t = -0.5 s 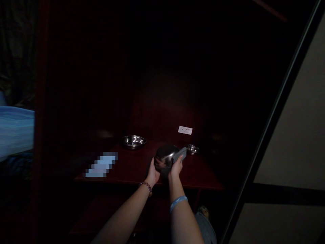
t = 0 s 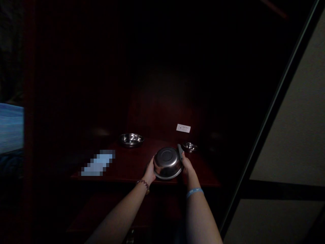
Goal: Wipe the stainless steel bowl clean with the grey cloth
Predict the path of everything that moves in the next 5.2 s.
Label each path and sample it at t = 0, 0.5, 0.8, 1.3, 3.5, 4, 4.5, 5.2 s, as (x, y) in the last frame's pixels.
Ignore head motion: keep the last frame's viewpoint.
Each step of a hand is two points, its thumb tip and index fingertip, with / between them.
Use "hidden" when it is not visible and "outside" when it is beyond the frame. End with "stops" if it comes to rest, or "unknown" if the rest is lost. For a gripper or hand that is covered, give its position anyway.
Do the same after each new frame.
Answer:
stainless steel bowl: (168, 163) (165, 161) (162, 161) (159, 163) (163, 163) (163, 163) (161, 165) (159, 164)
grey cloth: (180, 152) (193, 146) (177, 146) (165, 151) hidden hidden (169, 157) (164, 156)
left hand: (156, 157)/(160, 155) (150, 158)/(154, 156) (149, 157)/(153, 156) (149, 157)/(153, 157) (150, 156)/(154, 157) (151, 156)/(154, 156) (156, 154)/(155, 155) (156, 154)/(154, 155)
right hand: (183, 151)/(176, 156) (196, 149)/(189, 148) (178, 149)/(177, 150) (167, 156)/(174, 147) unknown

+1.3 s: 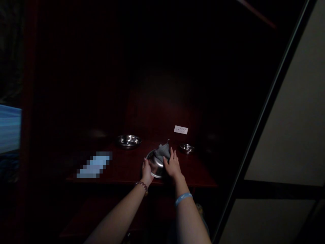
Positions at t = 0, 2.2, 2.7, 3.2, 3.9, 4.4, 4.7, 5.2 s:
grey cloth: (163, 152) hidden hidden (166, 158) (161, 157) (164, 156) (168, 158) (161, 159)
left hand: (146, 158)/(151, 158) (147, 157)/(152, 158) (149, 157)/(152, 158) (153, 156)/(153, 156) stops

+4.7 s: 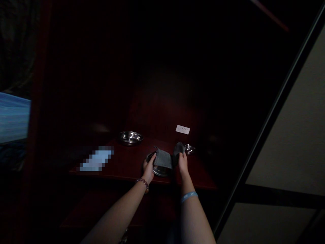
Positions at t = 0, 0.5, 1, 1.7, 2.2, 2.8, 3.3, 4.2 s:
stainless steel bowl: (158, 164) (157, 165) (157, 164) (157, 165) (157, 164) (158, 163) (160, 164) (165, 165)
grey cloth: (169, 157) (162, 158) (163, 158) (162, 157) (164, 156) (163, 156) (185, 153) (166, 152)
left hand: (156, 154)/(154, 155) (156, 154)/(154, 155) (155, 155)/(153, 155) (155, 154)/(153, 155) (155, 155)/(154, 155) (150, 156)/(152, 155) (148, 157)/(152, 158) (153, 155)/(158, 155)
right hand: (180, 151)/(177, 148) (164, 157)/(160, 153) (155, 168)/(157, 154) (170, 151)/(166, 149) (169, 154)/(170, 147) (162, 163)/(160, 152) (188, 152)/(185, 150) (159, 155)/(157, 149)

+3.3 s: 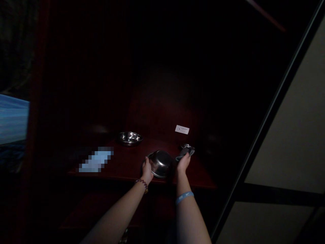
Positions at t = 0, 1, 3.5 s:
grey cloth: (185, 153) (165, 152) (176, 161)
left hand: (148, 158)/(152, 158) (153, 155)/(158, 155) (148, 155)/(155, 153)
right hand: (187, 151)/(185, 149) (158, 155)/(156, 149) (179, 152)/(173, 155)

